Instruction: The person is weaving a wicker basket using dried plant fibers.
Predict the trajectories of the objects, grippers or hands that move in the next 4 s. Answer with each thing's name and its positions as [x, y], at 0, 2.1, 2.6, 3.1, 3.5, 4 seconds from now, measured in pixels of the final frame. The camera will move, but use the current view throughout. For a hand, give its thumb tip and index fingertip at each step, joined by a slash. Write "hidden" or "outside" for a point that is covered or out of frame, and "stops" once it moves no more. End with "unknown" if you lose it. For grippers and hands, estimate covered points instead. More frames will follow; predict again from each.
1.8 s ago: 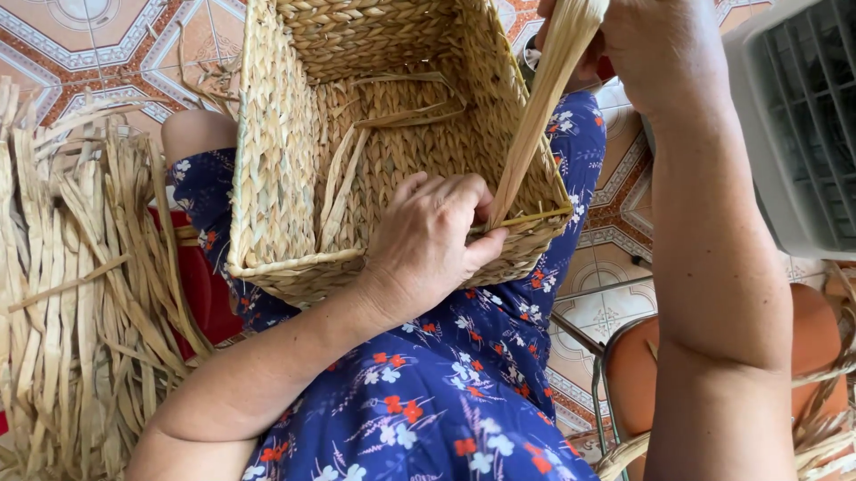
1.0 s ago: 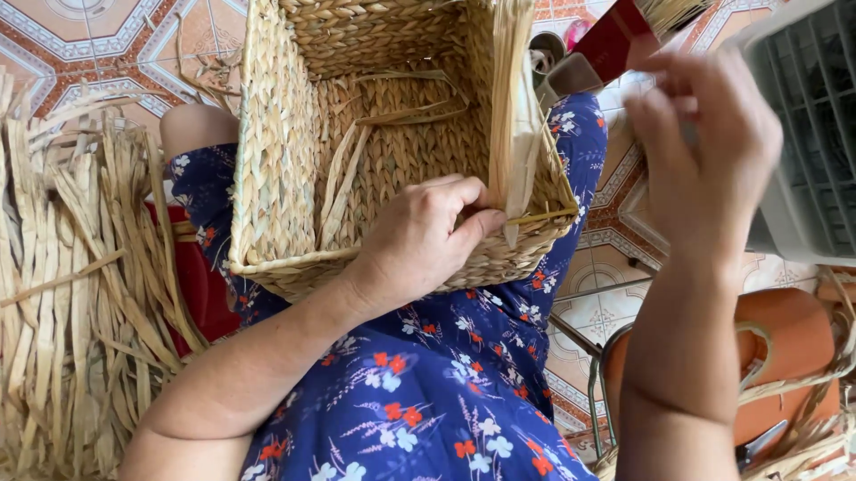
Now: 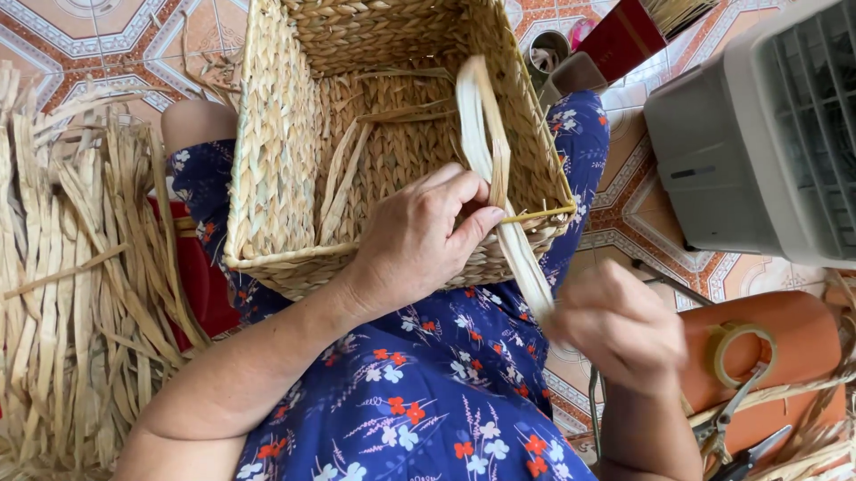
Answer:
long dried fiber strand: [492, 167] [612, 89] [561, 109] [534, 116] [489, 129] [504, 179]
left hand: [501, 213]/[477, 211] [526, 229]/[510, 217] [529, 231]/[506, 209] [519, 234]/[503, 206] [506, 216]/[496, 215] [503, 209]/[483, 210]
right hand: [548, 326]/[564, 319] outside [532, 57]/[528, 82] [516, 82]/[508, 103] [555, 144]/[541, 97] [585, 302]/[592, 307]

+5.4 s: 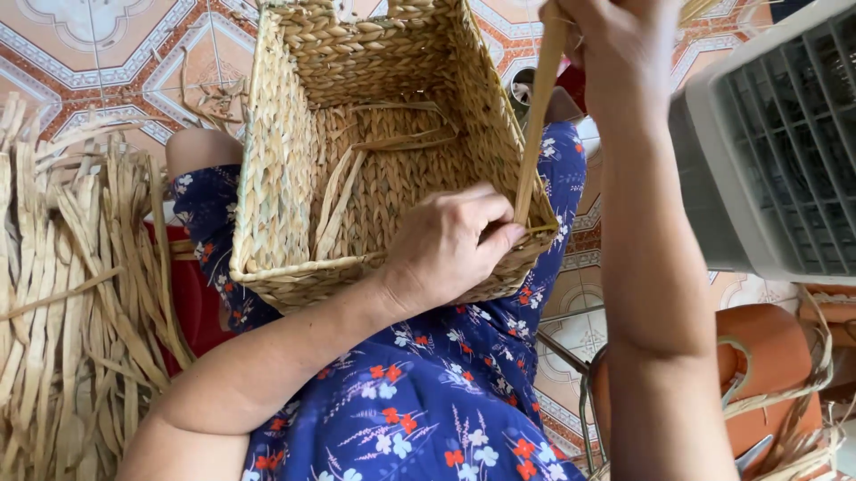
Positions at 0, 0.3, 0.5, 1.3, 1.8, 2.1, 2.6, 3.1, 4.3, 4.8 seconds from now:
long dried fiber strand: [540, 100] [562, 102] [575, 103] [541, 117] [520, 122] [515, 122] [492, 150] [488, 146] [600, 297] [540, 104]
left hand: [522, 231]/[503, 230] [519, 222]/[497, 220] [520, 224]/[501, 221] [517, 231]/[502, 211] [514, 233]/[496, 219] [517, 234]/[500, 209] [516, 220]/[501, 208] [512, 213]/[492, 212] [524, 248]/[527, 222] [524, 229]/[508, 227]

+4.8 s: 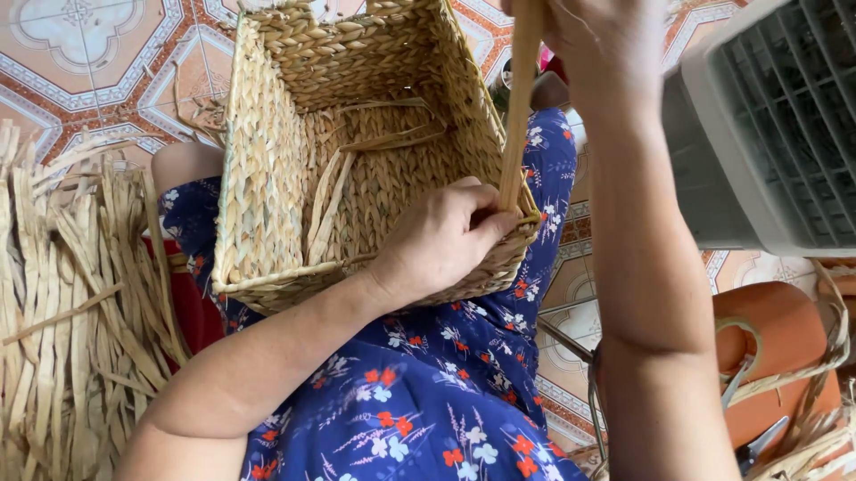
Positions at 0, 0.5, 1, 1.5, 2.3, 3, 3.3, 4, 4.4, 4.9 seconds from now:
long dried fiber strand: [520, 94] [539, 96] [557, 98] [518, 136] [490, 150] [485, 158] [548, 246] [628, 271] [599, 204] [522, 103]
left hand: [513, 221]/[497, 220] [519, 215]/[505, 215] [528, 225]/[502, 209] [528, 234]/[498, 213] [520, 233]/[500, 189] [489, 202]/[475, 216] [491, 207]/[474, 219] [504, 219]/[489, 216] [508, 232]/[507, 222] [520, 223]/[493, 220]

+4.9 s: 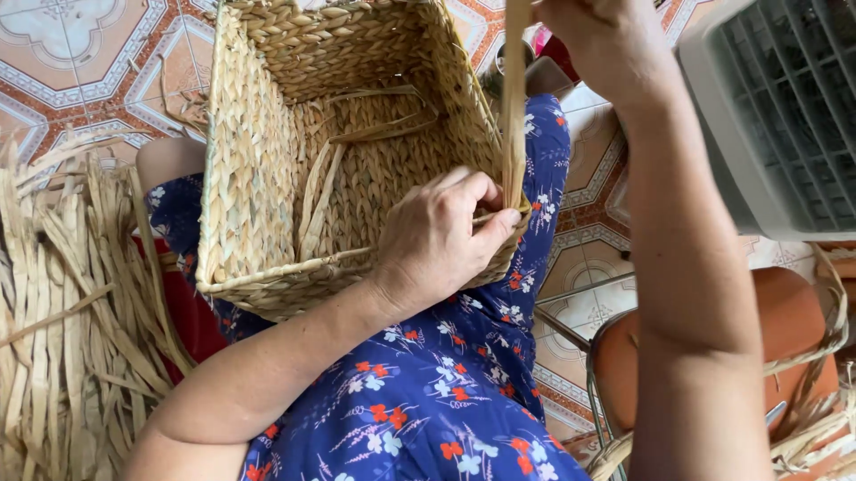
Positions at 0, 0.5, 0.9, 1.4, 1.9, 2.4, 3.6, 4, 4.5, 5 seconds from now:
long dried fiber strand: [515, 94] [547, 97] [516, 123] [491, 128] [499, 119] [485, 126] [488, 146] [528, 232] [587, 332] [708, 312]
left hand: [515, 216]/[488, 214] [512, 226]/[492, 208] [512, 226]/[485, 191] [511, 227]/[490, 195] [512, 223]/[491, 195] [516, 214]/[493, 196] [509, 201]/[486, 204] [509, 200]/[484, 198] [505, 203]/[482, 205] [503, 236]/[505, 222]
right hand: outside [571, 4]/[549, 39] [504, 57]/[500, 79] [482, 76]/[480, 100] [485, 67]/[488, 98] [479, 82]/[490, 107] [546, 168]/[546, 140] [568, 251]/[585, 251] [570, 276]/[548, 253] [710, 307]/[643, 298]

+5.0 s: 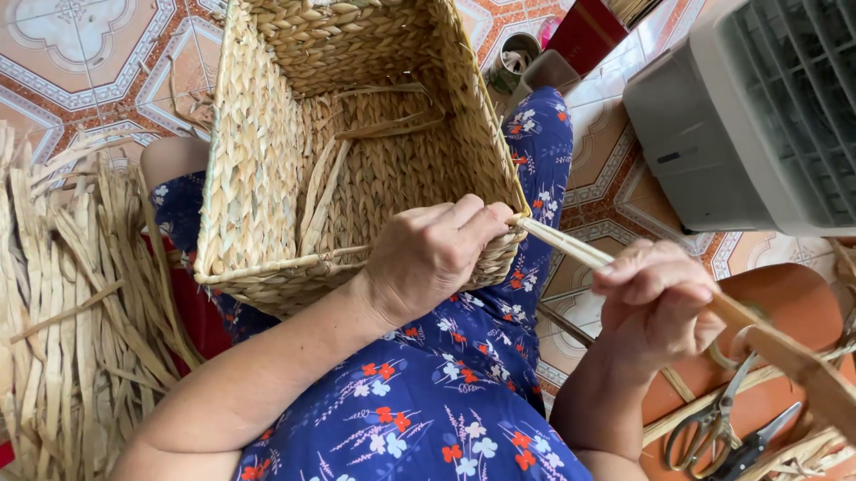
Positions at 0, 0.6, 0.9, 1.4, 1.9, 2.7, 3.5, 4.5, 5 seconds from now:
long dried fiber strand: [709, 301] [549, 90] [634, 99] [543, 103] [508, 152] [480, 134] [661, 238] [518, 59] [519, 44]
left hand: [500, 225]/[502, 211] [514, 214]/[494, 206] [513, 219]/[496, 208] [513, 222]/[488, 199] [535, 233]/[504, 196] [510, 195]/[489, 191] [510, 212]/[486, 205] [431, 238]/[445, 201] [462, 258]/[439, 209]
right hand: [710, 295]/[643, 287] [593, 22]/outside [686, 2]/outside [511, 74]/[502, 90] [472, 147]/[467, 148] [520, 230]/[530, 227] [615, 260]/[561, 261] [527, 54]/[491, 92] [517, 55]/[479, 104]

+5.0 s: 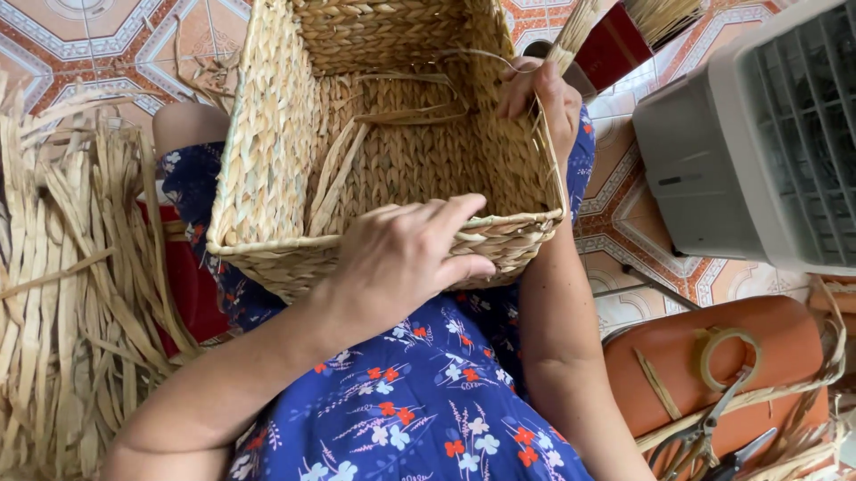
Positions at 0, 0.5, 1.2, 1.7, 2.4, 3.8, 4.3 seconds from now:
rectangular woven basket: [388, 138] [389, 139] [335, 164] [405, 118] [373, 119] [412, 91] [413, 86]
long dried fiber strand: [562, 56] [562, 54] [561, 17] [486, 62] [369, 82] [262, 54] [279, 71]
left hand: [486, 263]/[467, 211] [396, 220]/[391, 185] [393, 227]/[374, 235] [220, 59]/[238, 105] [207, 178]/[205, 147] [269, 152]/[247, 137] [275, 149]/[253, 135]
right hand: [559, 66]/[511, 110] [560, 71]/[520, 111] [560, 52]/[514, 108] [433, 81]/[424, 123] [327, 91]/[331, 93] outside/[267, 18] [287, 19]/[281, 34]

